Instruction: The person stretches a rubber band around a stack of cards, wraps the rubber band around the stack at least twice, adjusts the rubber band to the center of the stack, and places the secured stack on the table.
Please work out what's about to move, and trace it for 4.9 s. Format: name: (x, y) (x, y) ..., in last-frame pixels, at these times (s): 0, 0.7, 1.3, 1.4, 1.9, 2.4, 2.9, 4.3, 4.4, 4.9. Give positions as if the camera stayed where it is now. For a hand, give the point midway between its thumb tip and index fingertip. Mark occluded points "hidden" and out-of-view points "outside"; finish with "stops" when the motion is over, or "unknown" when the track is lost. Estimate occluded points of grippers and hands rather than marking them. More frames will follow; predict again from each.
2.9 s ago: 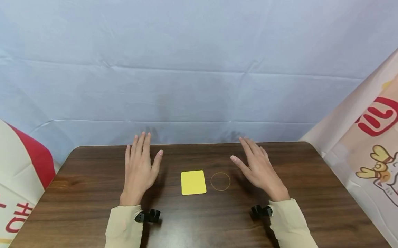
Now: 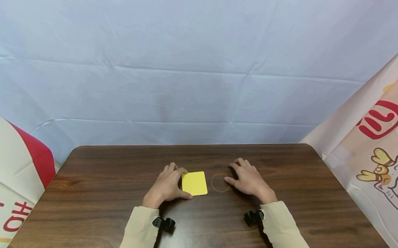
left hand: (194, 184) (193, 186) (192, 183) (191, 181) (190, 178) (190, 172) (191, 174) (192, 180) stops
right hand: (231, 171) (231, 172) (230, 172) (230, 172) (227, 173) (225, 175) (226, 176) (228, 177) (229, 177) (230, 179)

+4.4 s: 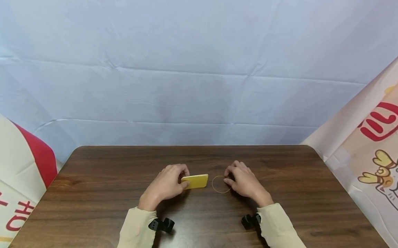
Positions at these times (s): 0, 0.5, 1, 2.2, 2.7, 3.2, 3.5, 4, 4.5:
stack of yellow cards: (195, 181) (195, 181) (194, 181) (193, 179) (188, 169) (189, 165) (190, 165) (189, 161) (196, 168)
tan rubber band: (221, 184) (221, 184) (222, 183) (224, 180) (232, 157) (239, 158) (247, 154) (232, 160) (218, 170)
left hand: (194, 180) (193, 180) (192, 179) (191, 178) (187, 170) (187, 166) (188, 165) (187, 161) (192, 166)
right hand: (229, 178) (231, 180) (231, 175) (229, 174) (236, 157) (245, 152) (248, 149) (232, 157) (216, 169)

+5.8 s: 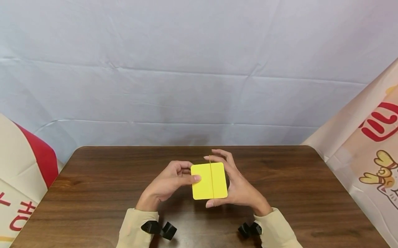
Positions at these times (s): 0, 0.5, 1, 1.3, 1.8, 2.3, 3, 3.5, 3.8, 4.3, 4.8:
stack of yellow cards: (209, 181) (209, 178) (192, 157) (184, 153) (178, 147) (170, 140) (182, 145) (190, 152) (194, 157) (199, 164) (203, 172)
tan rubber band: (211, 180) (208, 179) (197, 173) (193, 172) (194, 165) (191, 153) (196, 159) (203, 163) (205, 166) (209, 171) (214, 176)
left hand: (205, 178) (205, 174) (189, 157) (182, 154) (177, 149) (171, 142) (178, 145) (185, 152) (188, 156) (193, 163) (198, 170)
right hand: (212, 180) (212, 179) (206, 193) (207, 198) (212, 185) (220, 164) (222, 167) (221, 169) (219, 171) stops

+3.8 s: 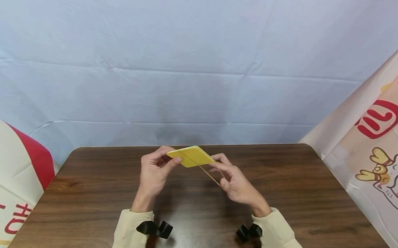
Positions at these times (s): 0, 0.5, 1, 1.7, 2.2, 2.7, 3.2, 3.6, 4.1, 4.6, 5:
stack of yellow cards: (191, 156) (196, 164) (199, 171) (205, 178) (206, 176) (206, 176) (205, 178) (204, 178) (197, 174) (193, 173) (195, 177)
tan rubber band: (202, 166) (206, 171) (211, 175) (215, 177) (213, 176) (213, 175) (207, 178) (205, 178) (197, 174) (193, 173) (195, 177)
left hand: (185, 156) (189, 163) (195, 170) (203, 176) (203, 175) (203, 175) (205, 176) (202, 176) (196, 172) (189, 174) (191, 173)
right hand: (216, 171) (216, 172) (214, 170) (211, 174) (210, 174) (211, 174) (214, 164) (213, 165) (212, 167) (208, 171) (206, 177)

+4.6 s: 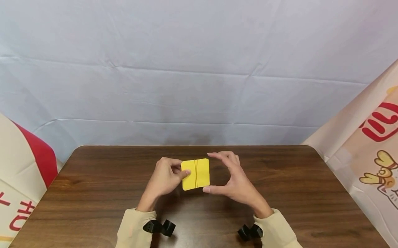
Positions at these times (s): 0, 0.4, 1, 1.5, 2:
stack of yellow cards: (195, 174) (197, 177) (197, 179) (196, 185) (196, 188)
tan rubber band: (196, 174) (197, 177) (197, 179) (196, 185) (195, 188)
left hand: (192, 174) (193, 173) (195, 171) (194, 185) (193, 188)
right hand: (210, 171) (209, 177) (207, 178) (206, 184) (205, 186)

